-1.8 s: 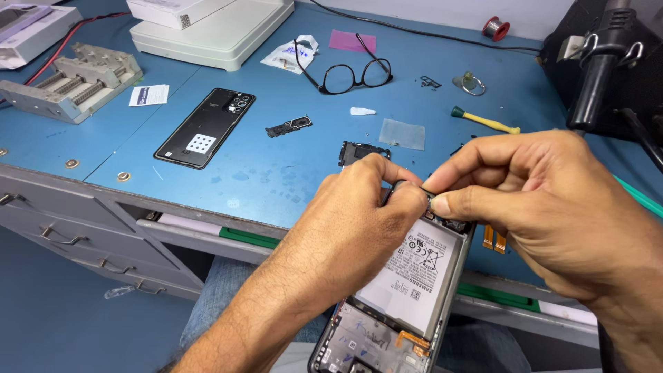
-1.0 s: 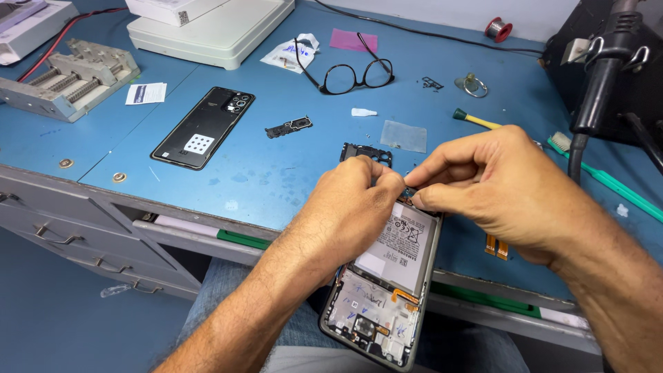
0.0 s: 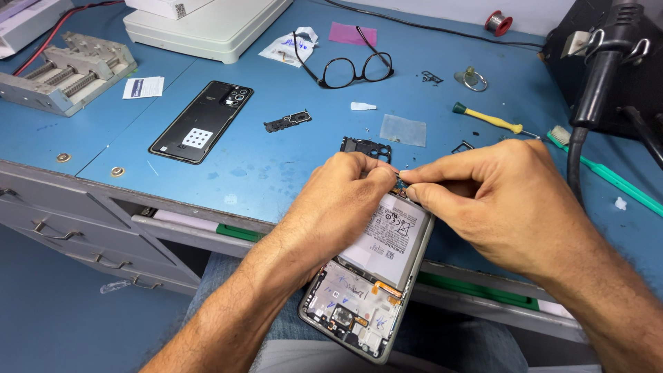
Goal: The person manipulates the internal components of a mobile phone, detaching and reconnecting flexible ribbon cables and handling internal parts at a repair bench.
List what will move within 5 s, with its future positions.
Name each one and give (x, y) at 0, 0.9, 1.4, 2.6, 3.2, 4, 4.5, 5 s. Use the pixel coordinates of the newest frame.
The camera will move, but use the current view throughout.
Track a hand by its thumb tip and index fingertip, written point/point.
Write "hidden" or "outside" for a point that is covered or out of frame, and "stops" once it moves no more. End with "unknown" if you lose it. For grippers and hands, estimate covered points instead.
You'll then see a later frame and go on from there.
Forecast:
left hand: (389, 170)/(391, 190) (401, 180)/(395, 200) (404, 185)/(394, 204) (380, 175)/(401, 187) (389, 181)/(405, 186) (392, 178)/(409, 189) (395, 178)/(411, 192) (397, 172)/(408, 196)
right hand: (421, 186)/(420, 180) (421, 185)/(416, 185) (417, 189)/(417, 189) (419, 191)/(421, 180) (423, 187)/(422, 176) (427, 189)/(426, 177) (427, 199)/(425, 190) (430, 201)/(428, 179)

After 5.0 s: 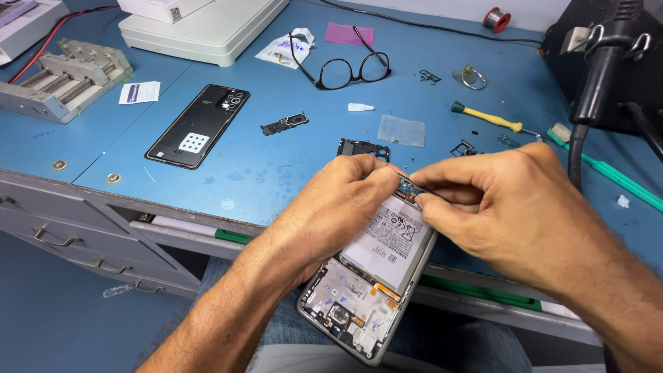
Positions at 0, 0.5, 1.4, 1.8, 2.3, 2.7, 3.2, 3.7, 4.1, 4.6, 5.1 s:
opened phone chassis with battery: (374, 259) (375, 258) (371, 254) (371, 264) (370, 268) (371, 268) (371, 266) (375, 266) (375, 241) (376, 202) (370, 217)
left hand: (392, 175)/(405, 198) (389, 174)/(403, 196) (381, 180)/(388, 197) (389, 183)/(400, 192) (393, 189)/(405, 195) (395, 186)/(403, 196) (394, 186)/(401, 194) (397, 188)/(398, 192) (390, 148)/(393, 175) (364, 131)/(359, 124) (348, 115)/(370, 143)
right hand: (427, 203)/(425, 181) (424, 204)/(420, 182) (431, 199)/(429, 188) (422, 201)/(425, 194) (427, 200)/(433, 193) (424, 187)/(432, 196) (424, 187)/(424, 192) (420, 189)/(420, 190) (435, 175)/(430, 177) (451, 157)/(443, 153) (437, 166)/(423, 164)

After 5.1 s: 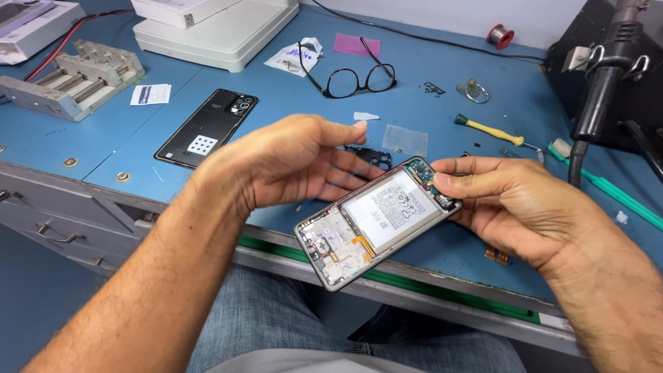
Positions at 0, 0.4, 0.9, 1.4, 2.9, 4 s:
opened phone chassis with battery: (377, 221) (393, 199) (363, 158) (369, 169) (393, 158) (391, 180)
left hand: (361, 120)/(380, 148) (335, 73)/(345, 91) (378, 147)/(351, 133) (378, 163)/(356, 130) (405, 175)/(411, 142) (394, 204)/(418, 157)
right hand: (445, 174)/(430, 171) (466, 168)/(454, 163) (436, 174)/(418, 170) (428, 176)/(419, 187) (461, 189)/(450, 175) (444, 155)/(432, 141)

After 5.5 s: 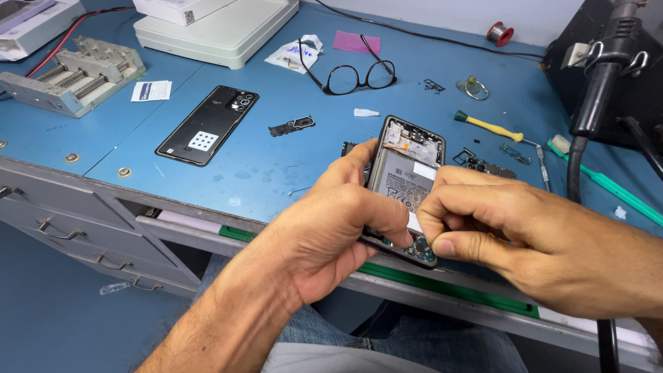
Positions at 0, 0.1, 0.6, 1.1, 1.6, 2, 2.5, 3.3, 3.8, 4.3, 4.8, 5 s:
opened phone chassis with battery: (403, 189) (403, 189) (407, 179) (406, 182) (407, 172) (405, 164) (406, 151) (403, 126) (401, 124) (410, 125) (398, 130) (383, 147)
left hand: (401, 228)/(412, 150) (404, 231)/(414, 150) (422, 249)/(410, 140) (422, 246)/(416, 149) (423, 233)/(420, 147) (432, 236)/(409, 126) (435, 237)/(396, 108) (456, 211)/(398, 71) (447, 217)/(373, 59) (438, 225)/(380, 57) (435, 217)/(374, 69) (419, 214)/(383, 97)
right hand: (436, 243)/(452, 245) (434, 243)/(451, 245) (440, 245)/(453, 241) (457, 243)/(452, 237) (447, 231)/(451, 228) (447, 232)/(447, 223) (453, 234)/(450, 218) (465, 205)/(458, 191) (462, 204)/(448, 213) (457, 212)/(454, 219) (456, 209)/(451, 214) (450, 205)/(443, 212)

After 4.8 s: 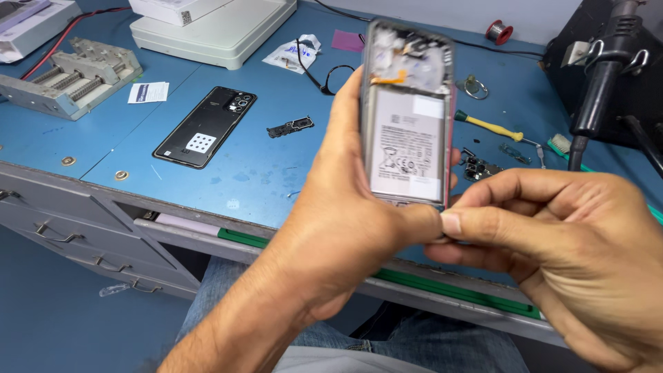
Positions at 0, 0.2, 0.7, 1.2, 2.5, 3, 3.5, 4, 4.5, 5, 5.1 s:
opened phone chassis with battery: (408, 130) (392, 147) (274, 138) (238, 127) (363, 156) (359, 162) (367, 160) (368, 154) (376, 137) (383, 130) (384, 130)
thin blue antenna cable: (315, 189) (315, 189) (315, 189) (322, 192) (441, 167) (452, 183) (444, 182) (473, 145) (463, 143) stops
left hand: (446, 219)/(384, 67) (430, 216)/(392, 96) (258, 119)/(286, 115) (207, 104)/(254, 107) (388, 154)/(392, 168) (376, 162)/(384, 172) (382, 160)/(388, 175) (368, 140)/(390, 141) (388, 190)/(408, 120) (395, 209)/(390, 48) (397, 211)/(390, 47)
right hand: (465, 210)/(460, 216) (459, 206)/(452, 214) (413, 158)/(412, 158) (334, 190)/(352, 187) (444, 177)/(450, 174) (496, 159)/(477, 178) (472, 182)/(458, 216) (485, 164)/(459, 192) (445, 164)/(434, 160) (443, 174)/(436, 164) (442, 175)/(435, 164)

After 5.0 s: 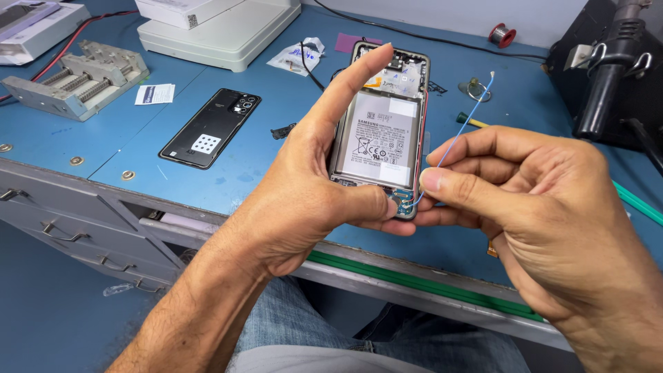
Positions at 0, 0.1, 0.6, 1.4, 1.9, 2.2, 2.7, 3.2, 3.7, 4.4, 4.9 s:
opened phone chassis with battery: (380, 131) (381, 131) (379, 135) (381, 134) (394, 116) (393, 107) (390, 107) (388, 108) (392, 110) (390, 112) (382, 151)
thin blue antenna cable: (454, 143) (454, 144) (451, 146) (453, 149) (462, 142) (460, 137) (475, 143) (480, 143) (480, 144) (486, 158) (428, 157)
left hand: (392, 208)/(387, 50) (394, 210)/(386, 49) (397, 217)/(378, 58) (400, 214)/(377, 71) (409, 219)/(377, 27) (406, 212)/(367, 13) (412, 206)/(354, 13) (415, 207)/(352, 10) (415, 205)/(354, 17) (417, 211)/(360, 22) (401, 214)/(328, 97)
right hand: (440, 174)/(434, 164) (439, 175)/(433, 165) (429, 182)/(426, 171) (421, 190)/(420, 178) (432, 191)/(433, 170) (425, 198)/(439, 167) (425, 197)/(441, 164) (428, 195)/(441, 167) (432, 192)/(437, 176) (429, 201)/(435, 178) (430, 191)/(421, 179)

